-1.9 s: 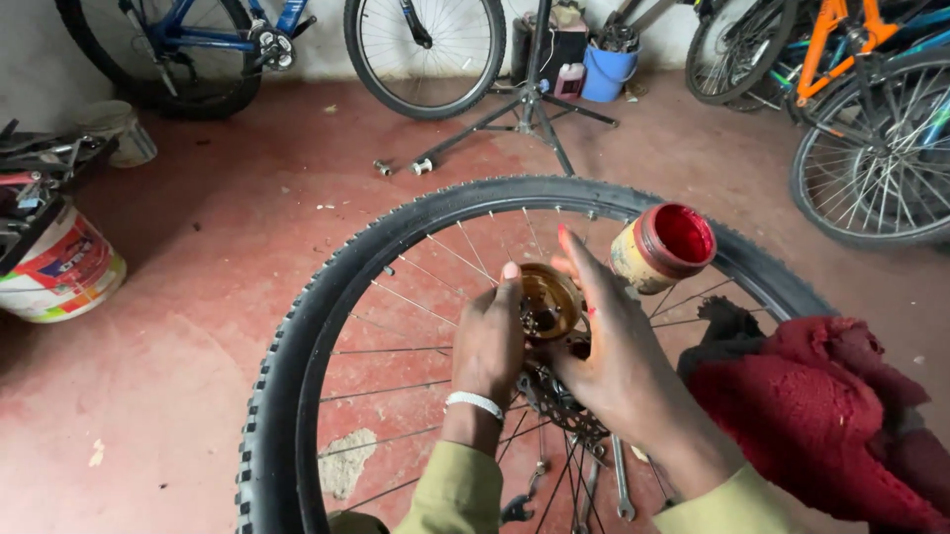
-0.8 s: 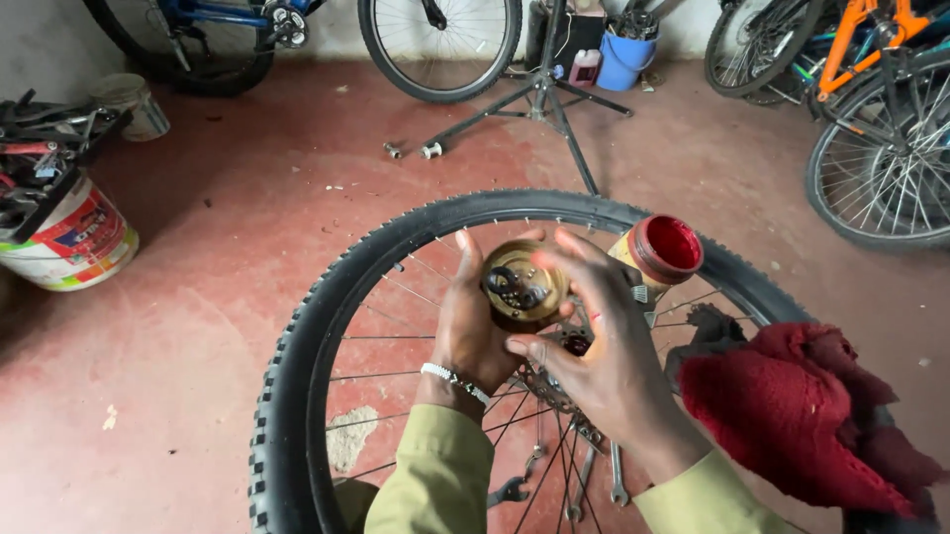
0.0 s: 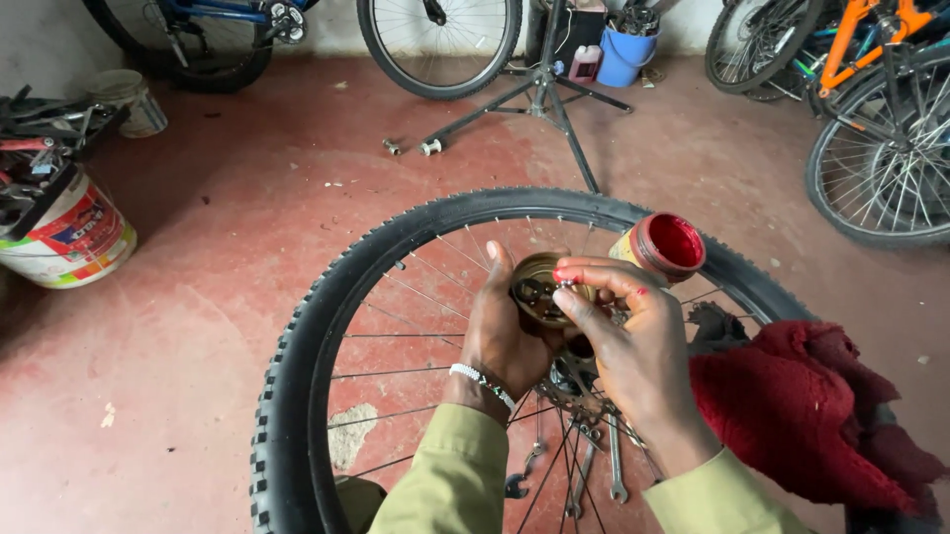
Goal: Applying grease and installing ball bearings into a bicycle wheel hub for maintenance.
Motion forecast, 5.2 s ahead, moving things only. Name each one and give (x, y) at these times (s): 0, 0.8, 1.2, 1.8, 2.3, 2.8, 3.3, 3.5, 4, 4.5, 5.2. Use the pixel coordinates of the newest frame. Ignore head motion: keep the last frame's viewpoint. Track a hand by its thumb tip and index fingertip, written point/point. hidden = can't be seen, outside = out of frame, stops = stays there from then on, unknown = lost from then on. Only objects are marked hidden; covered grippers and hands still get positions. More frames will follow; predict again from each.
round gold lid holding bearing parts: (545, 289) (557, 297) (558, 297) (484, 282) (487, 285) (489, 285) (487, 292) (480, 296) (508, 280) (501, 258) (501, 249)
small steel ball bearing: (568, 283) (582, 276) (573, 278) (597, 316) (578, 345) hidden hidden hidden hidden hidden hidden
left hand: (487, 244)/(566, 256) (507, 248)/(578, 262) (504, 248)/(574, 264) (416, 245)/(479, 249) (417, 249)/(488, 254) (421, 248)/(497, 255) (420, 251)/(489, 261) (426, 242)/(459, 266) (447, 236)/(519, 251) (435, 211)/(508, 220) (430, 205)/(503, 211)
right hand: (550, 301)/(554, 281) (553, 290)/(567, 268) (565, 282)/(570, 273) (586, 331)/(585, 316) (592, 358)/(591, 353) (585, 353)/(594, 355) (602, 357)/(597, 354) (595, 360)/(588, 352) (598, 358)/(594, 355) (604, 379)/(581, 357) (619, 378)/(577, 345)

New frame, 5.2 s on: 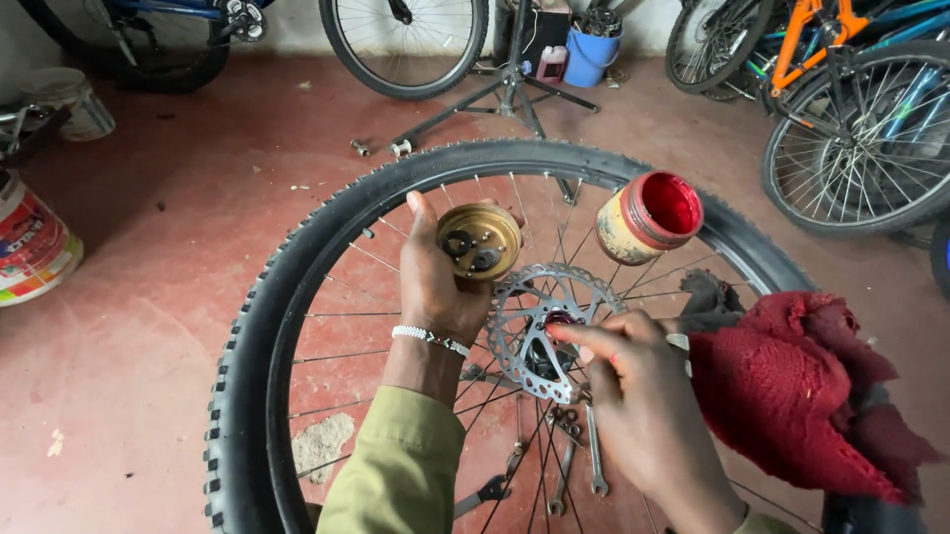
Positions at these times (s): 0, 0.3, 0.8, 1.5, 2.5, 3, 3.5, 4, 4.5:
round gold lid holding bearing parts: (478, 242) (477, 243) (482, 243) (482, 242) (479, 250) (484, 252) (483, 252) (495, 251) (496, 255)
open jar of red grease: (649, 218) (649, 218) (649, 218) (649, 218) (643, 225) (640, 232) (635, 235) (648, 229) (648, 229)
left hand: (404, 198)/(479, 204) (402, 195)/(483, 202) (406, 196)/(485, 202) (410, 197)/(485, 203) (415, 196)/(497, 213) (412, 192)/(500, 211) (406, 192)/(500, 210) (406, 187)/(512, 212) (411, 191)/(512, 217)
right hand: (601, 368)/(558, 337) (603, 377)/(560, 334) (612, 366)/(567, 330) (611, 368)/(560, 339) (630, 267)/(655, 244) (618, 265)/(649, 235) (621, 276)/(658, 230) (579, 267)/(508, 239) (520, 266)/(521, 241)

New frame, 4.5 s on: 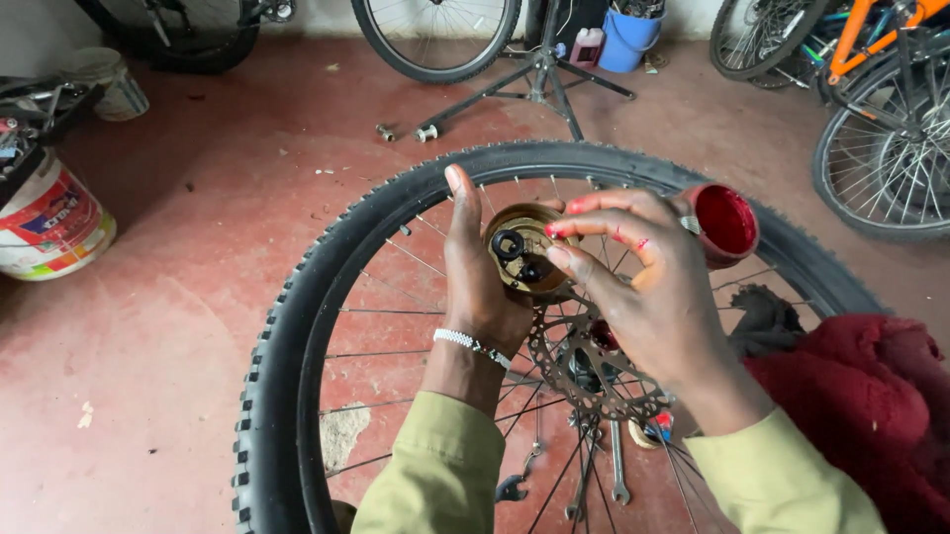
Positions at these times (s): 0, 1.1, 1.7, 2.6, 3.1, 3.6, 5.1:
small steel ball bearing: (557, 237) (590, 238) (625, 337) (604, 331) hidden hidden hidden
right hand: (556, 263)/(557, 235) (617, 227)/(600, 242) (642, 359)/(637, 346) (620, 334)/(620, 332) (684, 361)/(639, 326) (685, 359)/(648, 341) (662, 381)/(617, 345)

